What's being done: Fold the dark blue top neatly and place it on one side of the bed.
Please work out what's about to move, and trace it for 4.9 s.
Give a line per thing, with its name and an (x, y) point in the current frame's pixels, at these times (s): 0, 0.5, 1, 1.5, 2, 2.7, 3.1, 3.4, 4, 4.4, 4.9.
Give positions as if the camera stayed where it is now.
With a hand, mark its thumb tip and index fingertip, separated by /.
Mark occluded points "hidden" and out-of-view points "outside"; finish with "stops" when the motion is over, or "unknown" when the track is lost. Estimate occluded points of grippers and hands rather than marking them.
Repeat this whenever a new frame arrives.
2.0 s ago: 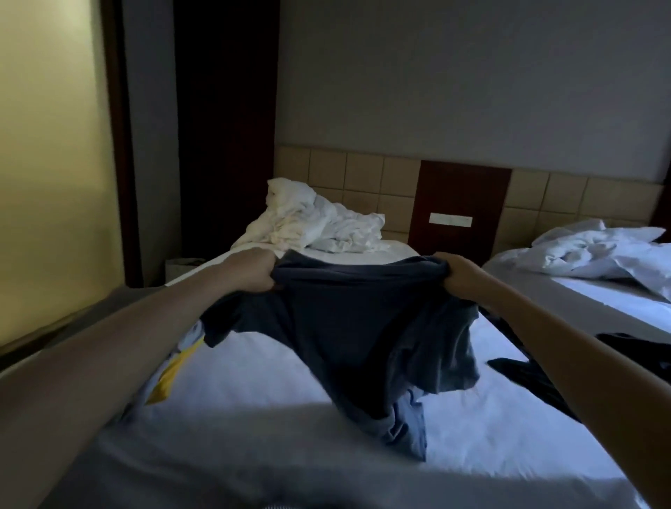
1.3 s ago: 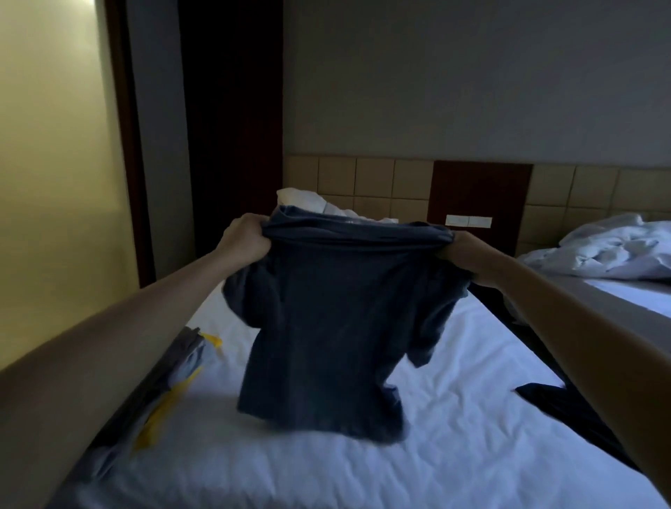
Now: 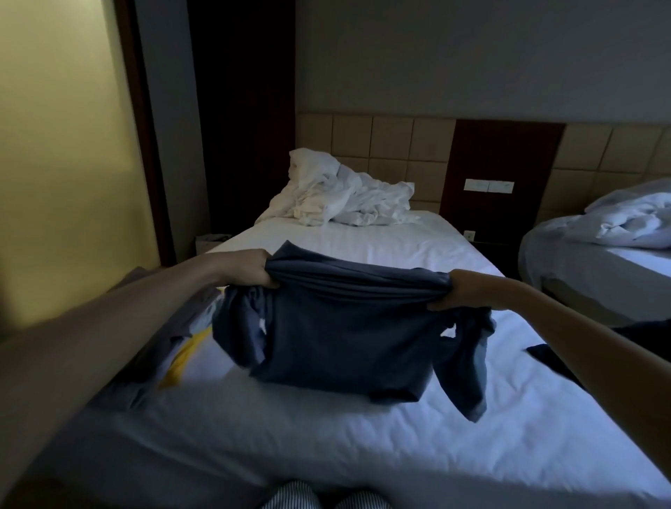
dark blue T-shirt: (351, 325) (347, 324) (362, 254) (352, 283) (350, 300) (349, 326) (348, 346) (348, 346) (349, 346) (344, 346) (356, 347)
left hand: (281, 286)/(279, 287) (295, 275)/(291, 276) (318, 261)/(314, 254) (309, 301)/(306, 305) (305, 326)/(297, 332) (274, 369)/(281, 360) (276, 419)/(281, 395) (243, 367)/(237, 358) (237, 332)/(244, 336) (260, 343)/(266, 329) (311, 372)/(316, 352)
right hand: (427, 312)/(432, 306) (418, 281)/(416, 271) (400, 265)/(406, 255) (403, 313)/(402, 310) (405, 335)/(408, 330) (435, 379)/(441, 380) (439, 424)/(426, 407) (374, 433)/(379, 405) (266, 427)/(270, 421) (259, 487)/(262, 425) (257, 496)/(263, 424)

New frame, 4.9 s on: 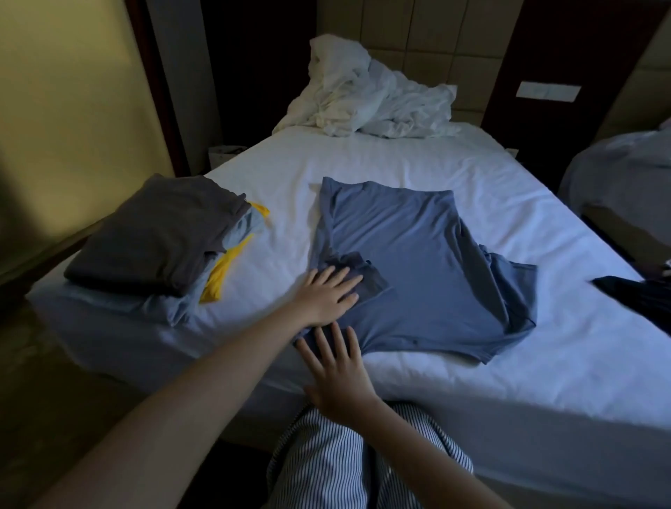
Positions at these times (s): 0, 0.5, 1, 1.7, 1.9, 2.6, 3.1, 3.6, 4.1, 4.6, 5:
dark blue T-shirt: (404, 271) (405, 272) (405, 266) (409, 268) (413, 268) (410, 261) (405, 258) (407, 252) (403, 268) (422, 273) (413, 280)
left hand: (354, 295)/(358, 274) (360, 283)/(366, 262) (408, 313)/(410, 299) (490, 324)/(490, 302) (503, 317)/(493, 305) (428, 263)/(447, 268) (464, 265)/(445, 268) (451, 271)/(437, 275) (473, 298)/(470, 277) (399, 309)/(397, 293) (316, 352)/(333, 309)
right hand: (305, 405)/(307, 342) (311, 412)/(305, 352) (456, 328)/(447, 312) (568, 308)/(567, 309) (567, 315)/(567, 318) (468, 294)/(460, 274) (521, 337)/(514, 304) (519, 333)/(492, 310) (513, 336)/(488, 309) (505, 360)/(489, 323) (487, 349)/(470, 329)

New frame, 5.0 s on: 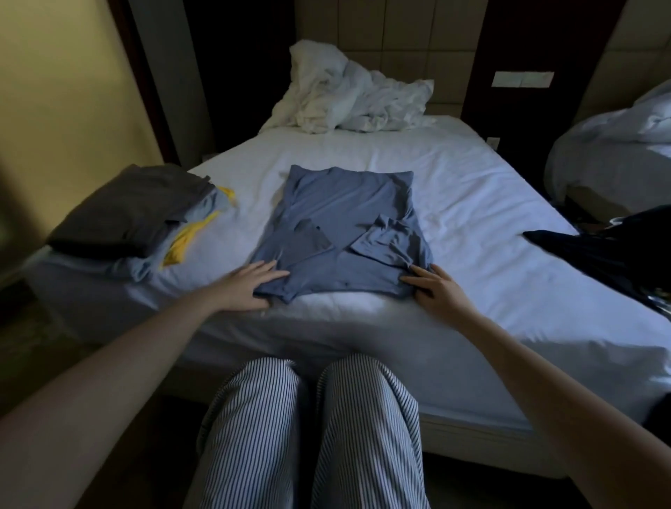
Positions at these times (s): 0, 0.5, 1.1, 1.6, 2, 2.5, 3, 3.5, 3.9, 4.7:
dark blue T-shirt: (344, 233) (342, 235) (333, 345) (338, 291) (345, 265) (347, 270) (343, 265) (339, 247) (341, 254) (325, 247)
left hand: (266, 303)/(282, 267) (269, 268)/(274, 271) (242, 300)/(249, 325) (256, 212)/(252, 227) (292, 190)/(283, 203) (304, 205)/(296, 199) (305, 236)/(300, 223) (322, 226)/(317, 219) (361, 227)/(342, 209) (334, 189)/(332, 197)
right hand: (414, 291)/(401, 276) (432, 283)/(423, 281) (452, 331)/(447, 354) (426, 219)/(417, 230) (407, 191)/(406, 196) (394, 205)/(401, 200) (382, 235)/(390, 224) (334, 281)/(328, 278) (325, 288)/(324, 286) (380, 245)/(373, 242)

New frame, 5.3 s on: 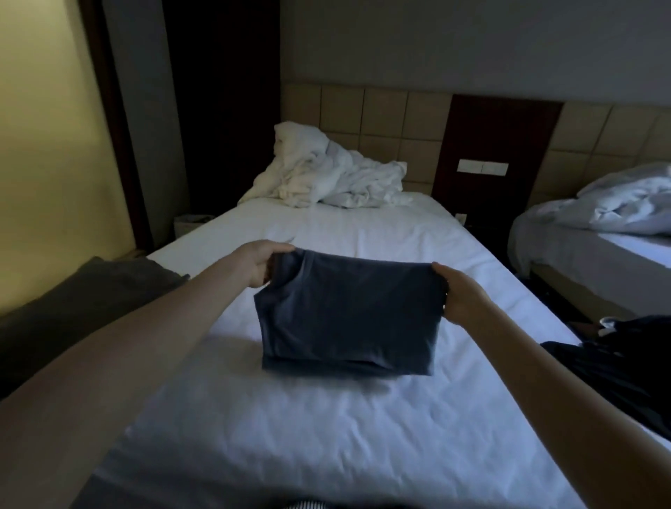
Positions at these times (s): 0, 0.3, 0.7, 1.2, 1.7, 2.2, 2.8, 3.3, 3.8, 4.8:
dark blue T-shirt: (351, 313) (346, 263) (338, 357) (341, 364) (338, 363) (338, 363) (338, 366) (335, 408) (335, 403) (88, 303)
left hand: (296, 251)/(297, 254) (276, 240)/(275, 223) (268, 363)/(254, 376) (272, 370)/(248, 356) (323, 341)/(323, 325) (316, 338)/(314, 322) (286, 355)/(260, 360) (284, 341)/(272, 328) (300, 391)/(280, 363) (61, 265)/(57, 223)
right hand: (427, 263)/(424, 270) (431, 258)/(433, 264) (418, 372)/(420, 403) (418, 378)/(432, 369) (359, 348)/(358, 328) (360, 346)/(368, 328) (320, 335)/(332, 323) (337, 361)/(351, 367) (356, 367)/(361, 351) (121, 291)/(159, 283)

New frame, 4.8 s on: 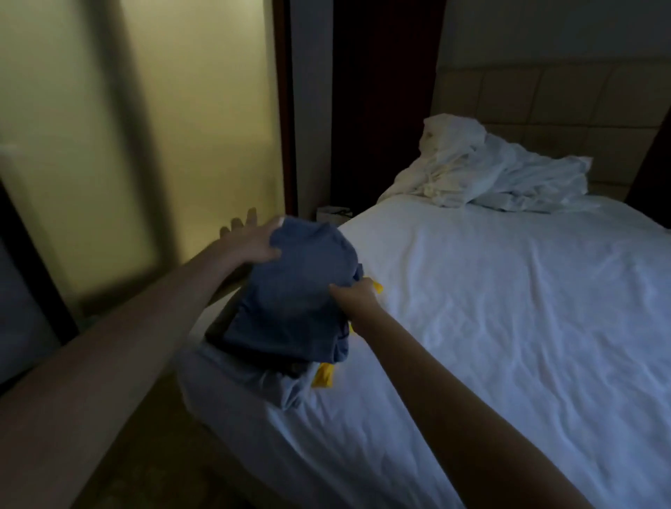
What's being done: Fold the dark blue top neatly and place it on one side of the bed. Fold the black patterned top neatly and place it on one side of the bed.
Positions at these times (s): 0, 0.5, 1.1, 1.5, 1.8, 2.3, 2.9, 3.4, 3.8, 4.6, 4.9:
dark blue T-shirt: (296, 289) (304, 296) (349, 287) stops
left hand: (278, 251)/(276, 214) (295, 306)/(293, 284) (395, 340)/(389, 329) (633, 446)/(618, 460) outside outside outside (659, 419)/(639, 421) (658, 445)/(642, 429) outside outside
right hand: (323, 283)/(348, 279) (302, 329)/(320, 305) (417, 363)/(411, 347) outside/(668, 476) outside outside outside outside outside outside outside

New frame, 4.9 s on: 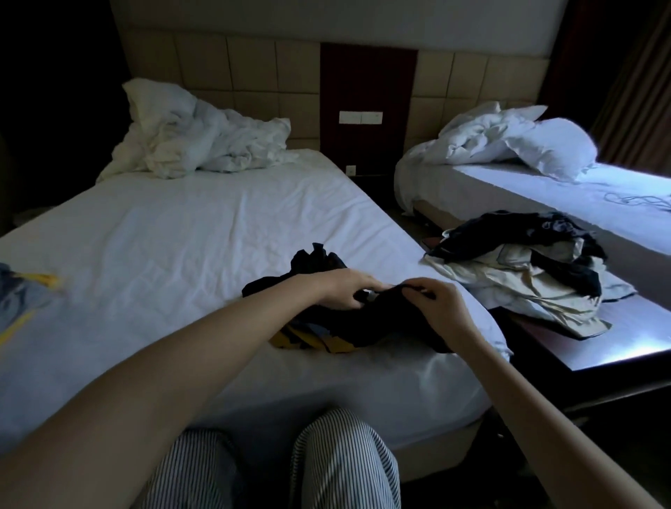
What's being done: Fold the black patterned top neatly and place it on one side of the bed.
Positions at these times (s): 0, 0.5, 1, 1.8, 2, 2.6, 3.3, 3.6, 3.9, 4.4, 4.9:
black patterned T-shirt: (351, 317) (358, 293) (337, 257) (248, 231) (227, 233) (184, 228) (141, 279) (154, 298) (113, 349) (189, 261) (186, 211)
left hand: (363, 302)/(384, 299) (345, 224)/(326, 226) (281, 173)/(276, 189) (191, 173)/(177, 181) (169, 188)/(149, 194) (94, 158)/(61, 159) (132, 243)/(90, 243) (122, 260)/(87, 259) (125, 295)/(130, 296) (146, 222)/(132, 226) (171, 270)/(156, 266)
right hand: (406, 289)/(399, 284) (406, 260)/(423, 269) (411, 159)/(395, 156) (351, 161)/(341, 160) (326, 194)/(321, 168) (298, 172)/(313, 155) (286, 216)/(276, 214) (294, 252)/(306, 246) (291, 274)/(289, 274) (272, 209)/(270, 195) (265, 255)/(268, 245)

